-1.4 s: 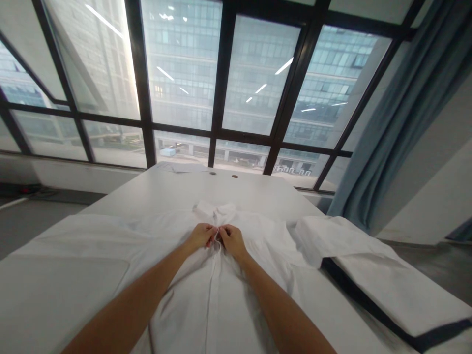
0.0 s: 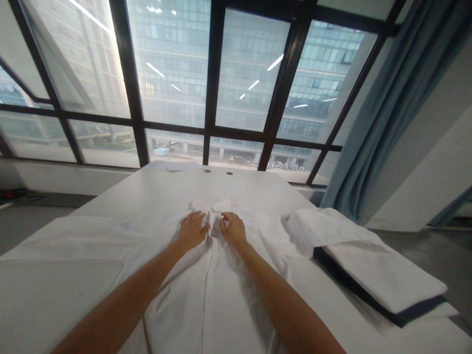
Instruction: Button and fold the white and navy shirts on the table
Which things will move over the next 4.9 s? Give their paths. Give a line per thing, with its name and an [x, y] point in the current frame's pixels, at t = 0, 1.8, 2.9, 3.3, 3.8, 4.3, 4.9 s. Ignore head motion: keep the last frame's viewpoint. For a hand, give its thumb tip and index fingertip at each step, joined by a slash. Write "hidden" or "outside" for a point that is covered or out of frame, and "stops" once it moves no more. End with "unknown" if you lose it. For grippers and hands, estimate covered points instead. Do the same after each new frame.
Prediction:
white button-up shirt: [210, 277] [206, 283] [207, 278] [207, 276] [210, 262] [214, 256] [214, 284]
right hand: [220, 221]/[220, 215] [215, 237]/[215, 245] [211, 243]/[212, 244] [214, 240]/[214, 250] [234, 237]/[243, 223] [234, 245]/[235, 241] [302, 295]/[323, 313]

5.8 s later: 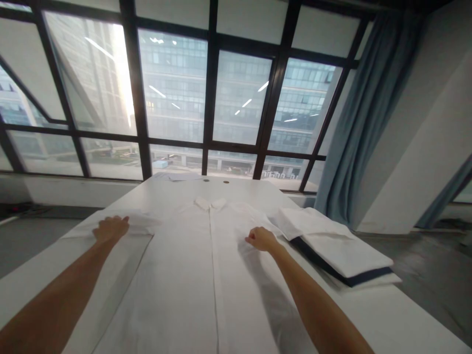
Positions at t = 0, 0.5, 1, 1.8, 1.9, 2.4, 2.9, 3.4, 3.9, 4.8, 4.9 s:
white button-up shirt: [212, 258] [212, 251] [213, 254] [213, 257] [213, 254] [214, 250] [213, 257] [211, 252] [214, 246] stops
left hand: [128, 214]/[122, 223] [128, 200]/[125, 198] [188, 235]/[189, 228] [184, 213]/[186, 212] [189, 211]/[188, 208] [179, 201]/[177, 203] [188, 216]/[184, 207] [186, 210]/[185, 207] unknown
right hand: [248, 238]/[252, 241] [249, 235]/[252, 238] [254, 221]/[248, 227] [240, 258]/[245, 265] [224, 283]/[232, 270] [263, 266]/[254, 264] [268, 293]/[266, 275] [243, 273]/[241, 258] [265, 280]/[264, 280] [215, 292]/[209, 258] [216, 288]/[211, 256]

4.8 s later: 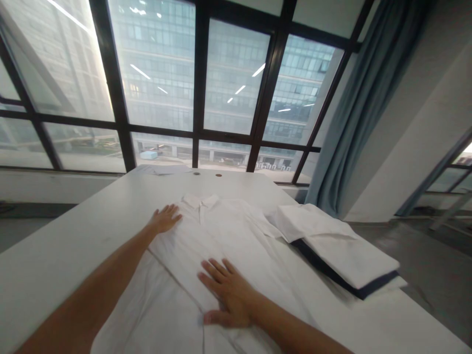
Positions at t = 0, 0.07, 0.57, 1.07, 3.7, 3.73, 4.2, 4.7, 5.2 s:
white button-up shirt: [202, 258] [203, 257] [203, 261] [203, 268] [200, 274] [200, 275] [201, 271] stops
left hand: [180, 216]/[177, 207] [179, 215]/[177, 206] [166, 241]/[160, 227] [160, 236]/[161, 229] [167, 242]/[167, 238] [169, 236]/[169, 235] [177, 229]/[177, 219] [173, 216]/[172, 210] [173, 211]/[171, 212]
right hand: [204, 329]/[198, 275] [205, 321]/[200, 273] [309, 213]/[314, 217] unknown

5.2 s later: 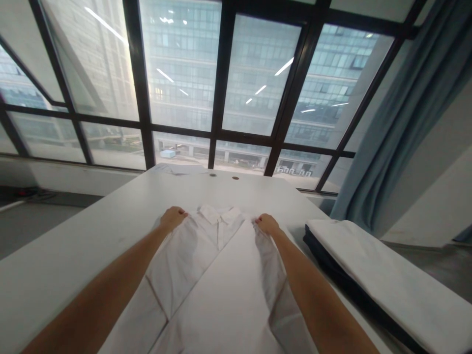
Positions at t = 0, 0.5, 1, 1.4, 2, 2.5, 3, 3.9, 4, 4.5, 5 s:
white button-up shirt: [215, 285] [216, 283] [215, 283] [217, 289] [219, 260] [220, 259] [222, 258] [224, 263] [228, 275] [241, 276] [235, 281]
left hand: [187, 214]/[185, 216] [184, 210]/[182, 211] [194, 227]/[191, 216] [186, 260]/[185, 241] [192, 231]/[190, 220] [175, 221]/[175, 215] [213, 283]/[219, 257] unknown
right hand: [254, 221]/[257, 224] [258, 216]/[260, 219] [242, 227]/[248, 217] [258, 256]/[262, 241] [241, 230]/[244, 219] [243, 246]/[247, 233] [268, 239]/[275, 230] [312, 293]/[312, 296] [310, 292]/[310, 292] [312, 293]/[309, 286] [296, 292]/[284, 280]

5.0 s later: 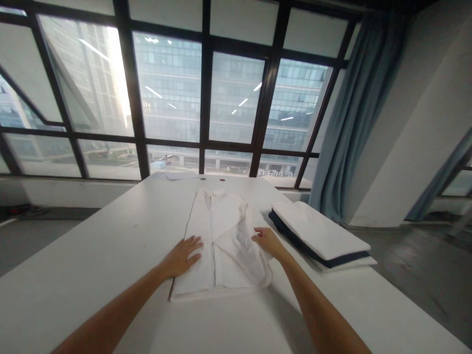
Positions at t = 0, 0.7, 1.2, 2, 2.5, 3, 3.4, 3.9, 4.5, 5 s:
white button-up shirt: [218, 238] [211, 239] [214, 251] [215, 254] [213, 253] [213, 252] [211, 251] [212, 249] [214, 242] [215, 234]
left hand: [199, 256]/[203, 245] [200, 257]/[205, 246] [205, 264]/[209, 257] [201, 225]/[203, 225] [202, 214]/[203, 208] [202, 202]/[201, 200] [201, 202]/[198, 197] [204, 212]/[202, 205] [208, 234]/[208, 223] [214, 234]/[215, 225]
right hand: [254, 238]/[250, 234] [213, 258]/[214, 257] [218, 266]/[217, 249] [224, 228]/[224, 218] [217, 214]/[220, 207] [224, 205]/[225, 200] [224, 203]/[225, 198] [221, 208]/[225, 202] [219, 229]/[222, 221] [218, 230]/[219, 222]

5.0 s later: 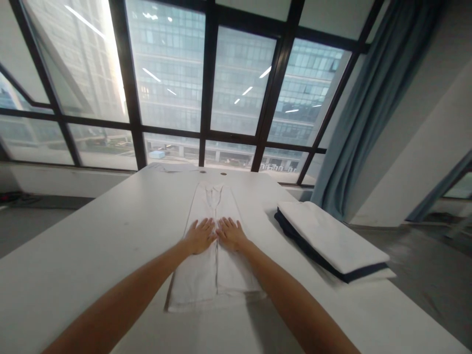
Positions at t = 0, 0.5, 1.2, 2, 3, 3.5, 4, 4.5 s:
white button-up shirt: [215, 238] [215, 240] [218, 253] [214, 234] [213, 242] [212, 243] [211, 240] [208, 265]
left hand: [214, 238]/[215, 227] [183, 250]/[195, 242] [173, 247]/[177, 258] [192, 208]/[190, 212] [180, 258]/[178, 248] [175, 267]/[179, 256] [205, 262]/[205, 245] [203, 236]/[202, 229]
right hand: [218, 234]/[220, 224] [251, 244]/[241, 235] unknown

